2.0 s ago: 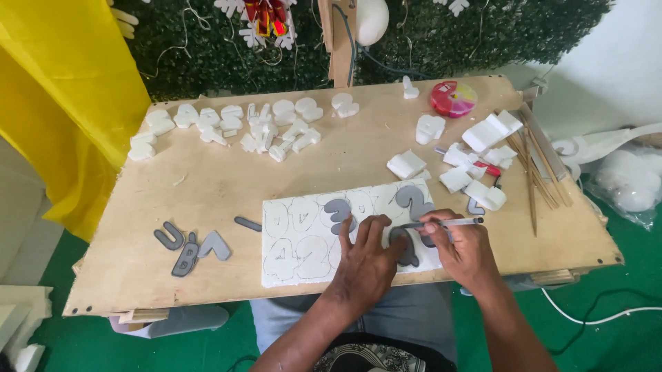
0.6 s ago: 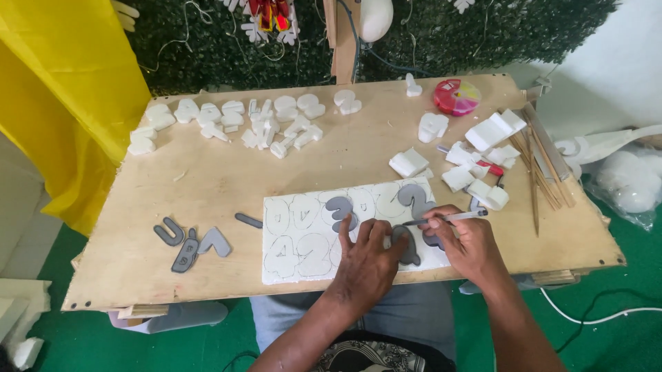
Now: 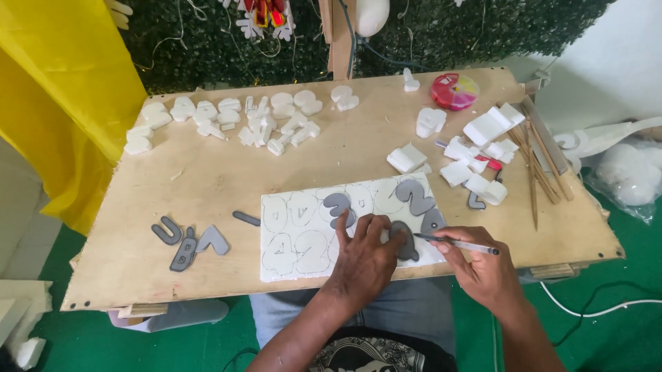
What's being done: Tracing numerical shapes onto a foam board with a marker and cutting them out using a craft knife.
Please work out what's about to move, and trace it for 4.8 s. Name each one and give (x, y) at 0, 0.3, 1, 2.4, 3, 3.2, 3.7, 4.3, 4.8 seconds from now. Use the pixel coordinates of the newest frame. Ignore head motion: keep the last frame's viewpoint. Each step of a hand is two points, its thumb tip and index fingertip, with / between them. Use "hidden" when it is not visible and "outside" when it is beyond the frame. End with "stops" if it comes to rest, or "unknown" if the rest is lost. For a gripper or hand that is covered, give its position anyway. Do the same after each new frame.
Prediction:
gray marker pen: (457, 243) (459, 254) (451, 250) (449, 252) (449, 245) (446, 246) (446, 242) (445, 250) (447, 251)
right hand: (443, 247)/(437, 233) (443, 258)/(437, 245) (436, 251)/(429, 240) (433, 254)/(427, 243) (434, 248)/(426, 245) (430, 248)/(424, 239) (431, 245)/(424, 237) (432, 253)/(426, 241) (433, 253)/(427, 244)

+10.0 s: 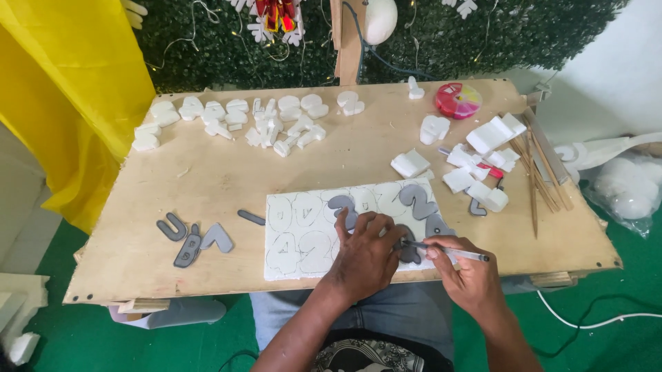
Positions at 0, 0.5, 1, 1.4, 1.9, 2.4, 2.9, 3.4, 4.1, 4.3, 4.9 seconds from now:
gray marker pen: (448, 250) (449, 252) (447, 245) (461, 243) (438, 269) (439, 272) (480, 239) (435, 256) (443, 269) stops
gray letter Q template: (407, 245) (408, 244) (406, 244) (407, 245) (407, 248) (408, 254) (436, 231) (397, 245) (374, 224) stops
left hand: (398, 251)/(404, 235) (398, 251)/(404, 235) (397, 252)/(404, 234) (399, 250)/(405, 235) (398, 254)/(405, 236) (380, 247)/(398, 223) (374, 231)/(378, 215) (396, 248)/(400, 227) (381, 229)/(379, 220) stops
right hand: (433, 252)/(426, 244) (434, 254)/(428, 246) (434, 248)/(428, 243) (451, 243)/(442, 233) (422, 262)/(417, 248) (417, 274)/(417, 260) (452, 236)/(456, 225) (412, 259)/(409, 242) (426, 273)/(430, 248) stops

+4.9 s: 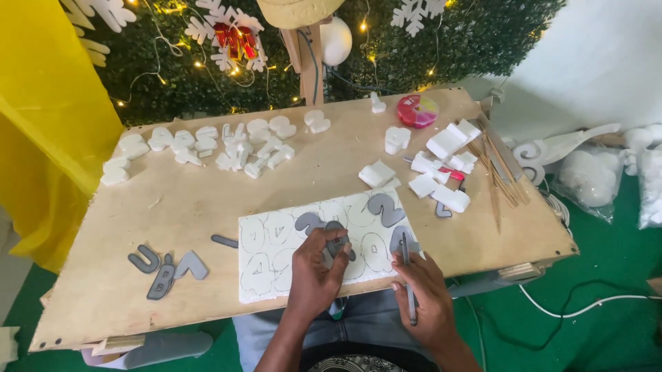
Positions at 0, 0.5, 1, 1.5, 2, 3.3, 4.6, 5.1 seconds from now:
gray marker pen: (409, 279) (407, 280) (437, 267) (432, 250) (433, 248) (433, 251) (425, 249) (433, 244)
gray letter Q template: (337, 241) (338, 241) (339, 241) (309, 234) (196, 254) (199, 264) stops
left hand: (346, 246)/(344, 235) (347, 247)/(344, 236) (345, 247)/(345, 237) (293, 228)/(308, 226) (199, 265)/(202, 245) (272, 268)/(290, 247) (283, 260)/(286, 245) (388, 254)/(390, 240)
right hand: (394, 284)/(396, 261) (393, 285)/(395, 261) (417, 272)/(424, 248) (406, 264)/(420, 232) (413, 257)/(420, 234) (415, 255)/(419, 234) (412, 259)/(406, 235) (416, 247)/(416, 233)

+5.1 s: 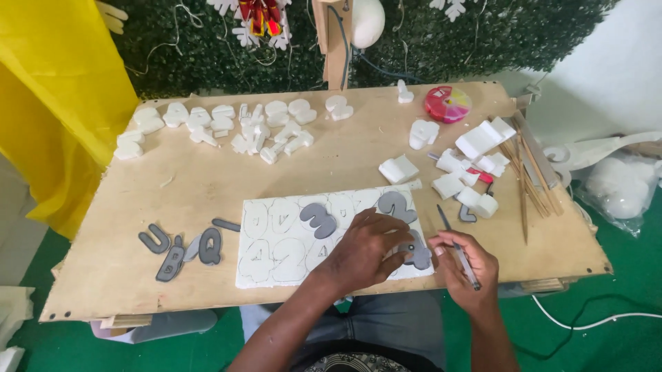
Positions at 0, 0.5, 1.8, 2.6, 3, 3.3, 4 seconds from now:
gray marker pen: (458, 248) (455, 253) (460, 248) (451, 259) (453, 258) stops
right hand: (438, 249)/(439, 234) (430, 252)/(430, 242) (439, 249)/(439, 235) (432, 252)/(428, 247) (433, 249)/(428, 246) (438, 249)/(433, 244) (438, 251)/(436, 242)

